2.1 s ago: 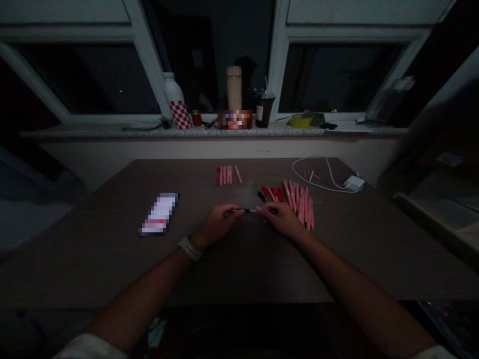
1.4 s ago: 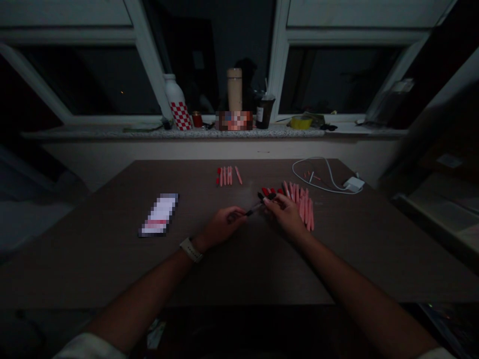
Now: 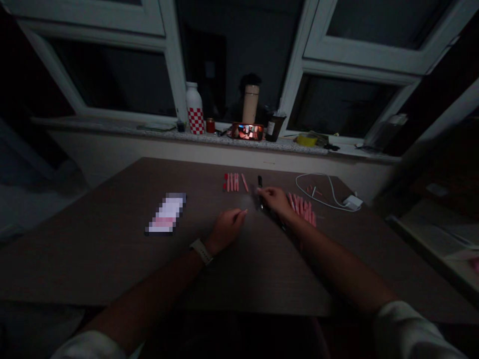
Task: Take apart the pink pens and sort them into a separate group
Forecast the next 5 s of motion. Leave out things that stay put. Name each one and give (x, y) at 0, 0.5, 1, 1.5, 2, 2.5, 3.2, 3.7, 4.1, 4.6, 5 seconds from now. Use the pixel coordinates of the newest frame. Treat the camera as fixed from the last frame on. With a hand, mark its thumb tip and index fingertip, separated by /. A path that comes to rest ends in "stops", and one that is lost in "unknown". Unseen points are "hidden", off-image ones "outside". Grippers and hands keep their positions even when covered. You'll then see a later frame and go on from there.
black pen with clear barrel: (260, 191) (251, 179) (245, 181) stops
black pen grip sleeve: hidden hidden hidden hidden (281, 226) (272, 230) (259, 235) (260, 224) (254, 218) stops
left hand: (246, 211)/(242, 224) (248, 215)/(247, 224) (250, 219)/(249, 226) (251, 219)/(248, 227) (249, 217)/(246, 226) (250, 218)/(245, 229) (262, 230)/(260, 229) (260, 229)/(257, 226) (255, 221)/(251, 218) (255, 221)/(253, 225) (255, 220)/(249, 232)
right hand: (258, 189)/(259, 194) (249, 179)/(252, 184) (244, 180)/(249, 184) (243, 182)/(244, 184) (265, 190)/(268, 190) (270, 211)/(274, 213) (265, 216)/(272, 204) (269, 213)/(280, 205) (268, 213)/(272, 213) stops

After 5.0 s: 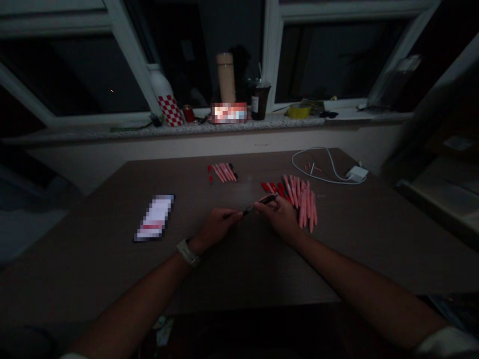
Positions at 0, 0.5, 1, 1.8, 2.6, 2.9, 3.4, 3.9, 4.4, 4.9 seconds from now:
black pen with clear barrel: (257, 204) (259, 202) (260, 202) (259, 202) (258, 201) (259, 201) (259, 200) (261, 200) (269, 198) (271, 197)
black pen grip sleeve: (245, 211) (246, 210) (246, 209) (245, 207) (244, 206) (244, 207) (244, 205) (246, 204) (254, 200) (257, 201)
left hand: (243, 212)/(240, 225) (245, 216)/(242, 214) (242, 211)/(241, 216) (240, 209)/(239, 213) (240, 210)/(239, 211) (238, 207)/(238, 213) (237, 205)/(237, 210) (237, 208)/(237, 207) (229, 208)/(230, 208) (227, 210)/(228, 207)
right hand: (256, 205)/(260, 204) (258, 201)/(264, 202) (258, 201)/(263, 199) (259, 201)/(261, 199) (260, 200)/(262, 198) (260, 199)/(262, 198) (263, 198)/(264, 197) (264, 196)/(265, 196) (269, 193)/(273, 196) (270, 192)/(274, 195)

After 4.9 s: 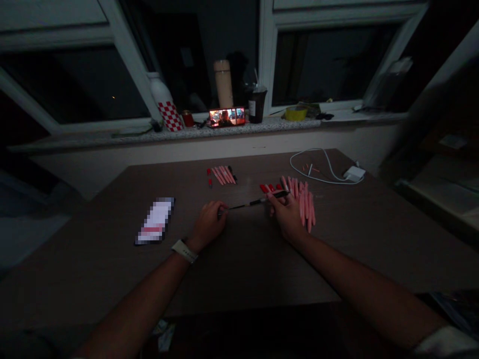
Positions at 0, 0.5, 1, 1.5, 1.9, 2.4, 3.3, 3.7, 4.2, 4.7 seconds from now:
black pen with clear barrel: (269, 198) (274, 197) (275, 198) (269, 204) (265, 201) (256, 205) (252, 209) (251, 209) (253, 209) (257, 208)
black pen grip sleeve: (255, 202) (261, 200) (263, 205) (260, 214) (252, 210) (241, 210) (235, 213) stops
left hand: (226, 212)/(227, 209) (226, 212)/(230, 207) (226, 211)/(231, 207) (228, 212)/(231, 207) (229, 209)/(229, 203) (242, 218)/(240, 211) (239, 216)/(237, 212) (239, 215)/(237, 213) (237, 213)/(238, 217) (237, 211)/(237, 218)
right hand: (268, 194)/(272, 197) (276, 189)/(279, 192) (274, 190)/(275, 192) (266, 198)/(272, 182) (265, 196)/(276, 188) (256, 201)/(264, 200) (252, 208)/(258, 206) (251, 210)/(258, 206) (251, 210)/(258, 207) (254, 206)/(260, 203)

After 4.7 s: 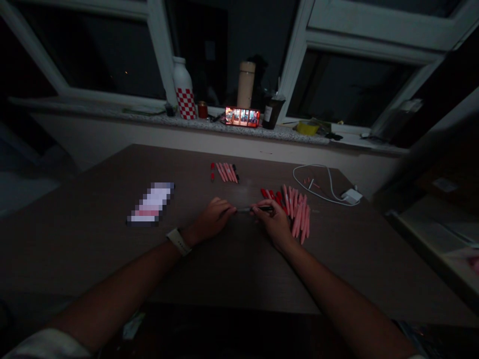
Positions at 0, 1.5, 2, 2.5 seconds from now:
black pen with clear barrel: (256, 209) (265, 206) stops
left hand: (236, 209)/(234, 216) (235, 218)/(236, 214) (234, 216)/(235, 213) (224, 201)/(227, 200)
right hand: (255, 207)/(259, 206) (261, 205)/(271, 187) (260, 207)/(264, 195) (261, 206)/(260, 199)

